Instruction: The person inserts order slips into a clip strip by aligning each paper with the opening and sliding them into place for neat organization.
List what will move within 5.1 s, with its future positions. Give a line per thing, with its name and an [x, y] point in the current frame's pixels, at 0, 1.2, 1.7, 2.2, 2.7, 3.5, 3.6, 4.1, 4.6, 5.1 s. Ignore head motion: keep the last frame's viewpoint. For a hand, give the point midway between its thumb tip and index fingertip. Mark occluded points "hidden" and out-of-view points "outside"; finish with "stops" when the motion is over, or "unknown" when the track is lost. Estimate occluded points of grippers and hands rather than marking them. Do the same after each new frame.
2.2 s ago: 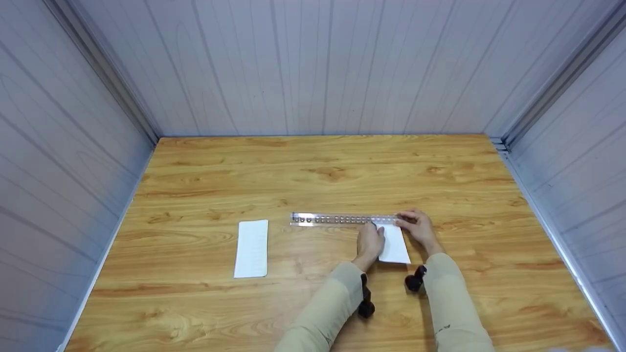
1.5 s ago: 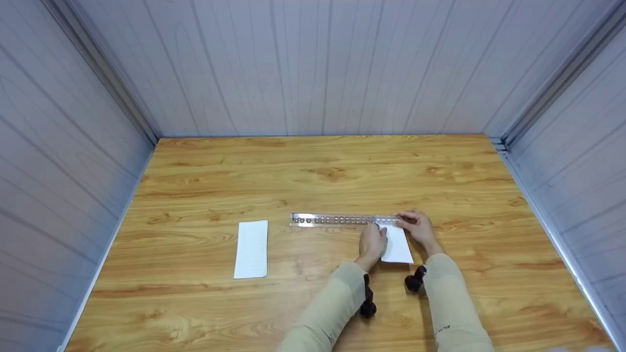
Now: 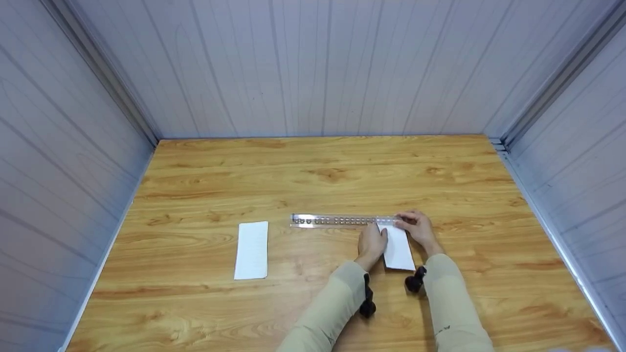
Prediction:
left hand: [380, 230] [358, 236] [337, 234] [319, 228] [296, 227] [259, 230] [255, 231] [242, 234] stops

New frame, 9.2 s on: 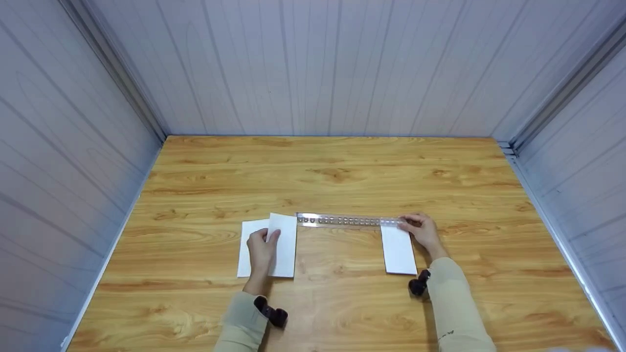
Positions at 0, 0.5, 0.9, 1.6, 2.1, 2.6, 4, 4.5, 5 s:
white order slip: [282, 245] [290, 246] [296, 246] [303, 247] [305, 245] [305, 244] [307, 240] stops
left hand: [274, 229] [281, 231] [288, 231] [296, 234] [297, 235] [298, 236] [297, 231] [299, 229] [303, 228]

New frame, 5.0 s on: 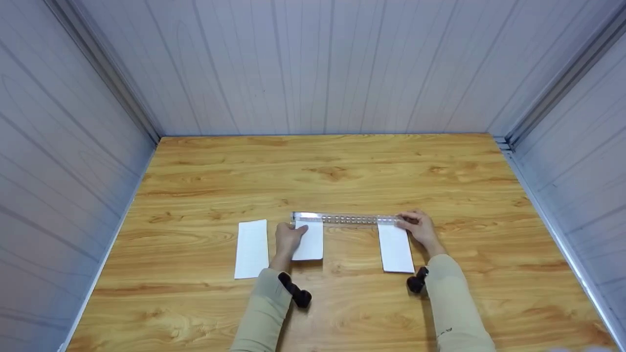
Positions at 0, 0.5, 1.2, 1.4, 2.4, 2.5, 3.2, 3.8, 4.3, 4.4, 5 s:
white order slip: [308, 239] [311, 239] [314, 239] [315, 239] [320, 240] [321, 240] [324, 240] [328, 239] [331, 239] stops
left hand: [300, 228] [300, 227] [305, 228] [304, 228] [309, 227] [309, 226] [314, 227] [318, 227] [321, 227] [321, 227] [326, 229]

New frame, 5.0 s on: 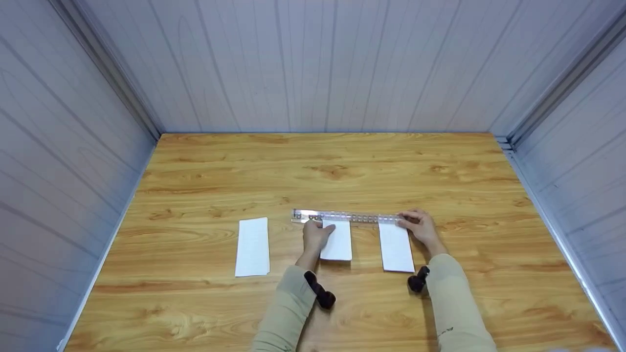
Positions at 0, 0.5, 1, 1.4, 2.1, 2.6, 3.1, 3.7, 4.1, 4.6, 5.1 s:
white order slip: [336, 238] [339, 238] [343, 238] [346, 238] [350, 238] [352, 238] [354, 239] [356, 239] [358, 239] stops
left hand: [327, 227] [328, 225] [332, 226] [334, 226] [339, 226] [339, 226] [340, 226] [345, 228] [345, 226] stops

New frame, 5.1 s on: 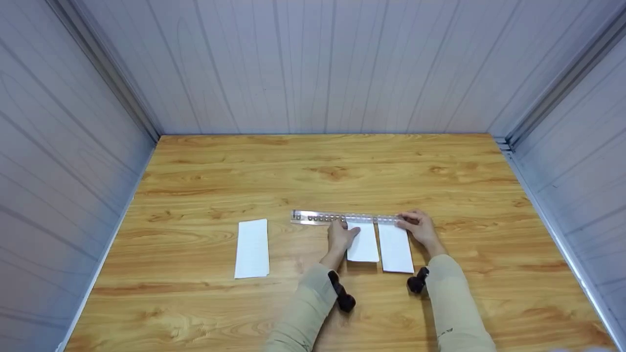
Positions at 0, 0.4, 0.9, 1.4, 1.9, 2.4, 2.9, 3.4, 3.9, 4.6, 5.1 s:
left hand: [350, 227] [350, 228] [353, 228] [353, 228] [355, 226] [350, 231] [339, 231] [324, 233] [303, 231] [275, 231] [260, 230]

